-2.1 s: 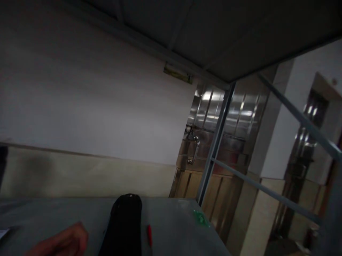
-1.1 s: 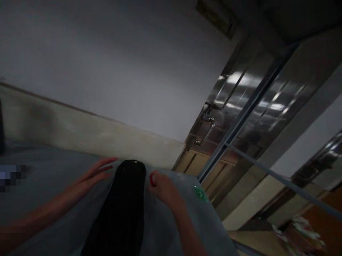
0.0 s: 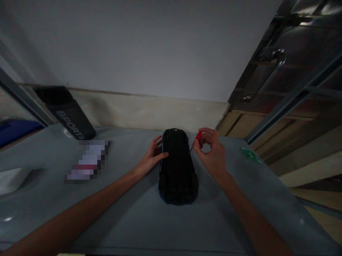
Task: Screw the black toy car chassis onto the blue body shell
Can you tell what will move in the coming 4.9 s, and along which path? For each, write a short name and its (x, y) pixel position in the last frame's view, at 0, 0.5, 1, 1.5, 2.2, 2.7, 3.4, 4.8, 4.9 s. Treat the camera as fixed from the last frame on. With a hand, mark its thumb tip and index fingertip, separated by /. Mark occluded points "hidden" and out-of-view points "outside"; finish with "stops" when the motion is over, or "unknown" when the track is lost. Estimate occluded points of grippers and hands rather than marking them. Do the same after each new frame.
toy car with black chassis and blue shell: (177, 164) (179, 163) (180, 160) (182, 159) stops
right hand: (196, 141)/(198, 133) (194, 142)/(195, 134) (191, 141)/(194, 134) (194, 142)/(193, 135) (194, 143)/(189, 135) (194, 144)/(189, 137) (194, 142)/(191, 135) (192, 143)/(189, 135) (192, 144)/(188, 134)

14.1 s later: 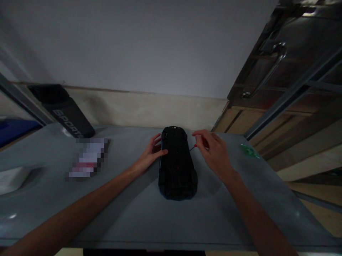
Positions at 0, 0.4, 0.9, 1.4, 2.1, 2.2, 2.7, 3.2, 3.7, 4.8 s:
red-handled screwdriver: (198, 144) (201, 140) (172, 138) (162, 143) hidden hidden hidden hidden hidden (163, 142)
right hand: (196, 138)/(190, 136) (198, 136)/(194, 133) (165, 139)/(167, 142) (157, 133)/(161, 136) (160, 137)/(158, 135) (161, 138)/(157, 136) (159, 139)/(155, 135) (159, 139)/(155, 137) (159, 139)/(156, 136) (160, 143)/(154, 139)

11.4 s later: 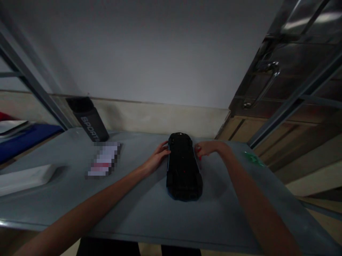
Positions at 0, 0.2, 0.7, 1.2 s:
right hand: (194, 159)/(197, 156) (196, 156)/(195, 153) (184, 131)/(180, 134) (186, 128)/(181, 136)

